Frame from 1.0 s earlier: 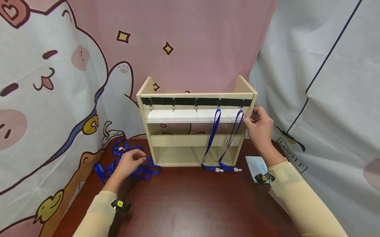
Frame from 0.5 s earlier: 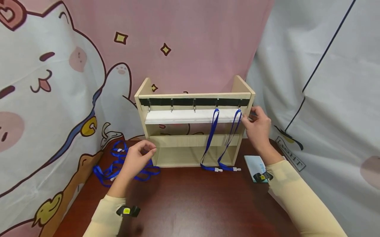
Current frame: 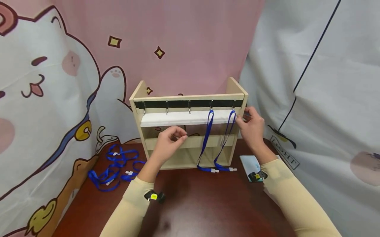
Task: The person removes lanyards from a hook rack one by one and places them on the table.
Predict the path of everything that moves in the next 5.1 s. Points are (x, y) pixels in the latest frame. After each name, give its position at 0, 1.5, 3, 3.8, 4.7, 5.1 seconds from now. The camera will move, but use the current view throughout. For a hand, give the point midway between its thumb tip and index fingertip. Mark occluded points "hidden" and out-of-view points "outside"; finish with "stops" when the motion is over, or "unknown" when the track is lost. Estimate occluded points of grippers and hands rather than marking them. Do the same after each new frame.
blue lanyard with white clip: (205, 142) (205, 143) (194, 148) (160, 151) (149, 158) (154, 164)
left hand: (191, 136) (215, 113) (200, 105) (153, 107) (143, 118) (148, 127)

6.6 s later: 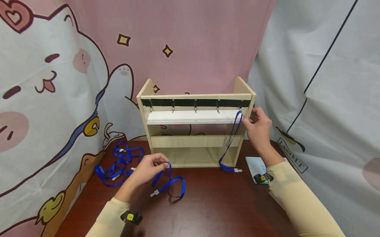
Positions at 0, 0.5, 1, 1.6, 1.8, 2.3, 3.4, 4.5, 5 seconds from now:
blue lanyard with white clip: (172, 180) (173, 185) (175, 188) (177, 190) stops
blue lanyard with white clip: (230, 143) (230, 143) (230, 143) (230, 143) (230, 143) (230, 143) (228, 151) (237, 144) (220, 147)
left hand: (173, 165) (179, 173) (182, 182) (183, 180) (188, 174) (224, 139) (245, 112) (249, 106) (235, 103)

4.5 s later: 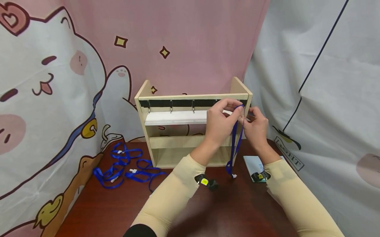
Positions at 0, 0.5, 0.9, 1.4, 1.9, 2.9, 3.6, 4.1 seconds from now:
blue lanyard with white clip: (235, 143) (218, 146) (205, 146) (198, 145) (203, 152) (205, 180) (206, 189) (207, 189)
left hand: (246, 106) (232, 103) (213, 101) (207, 105) (208, 114) (207, 153) (213, 168) (216, 170)

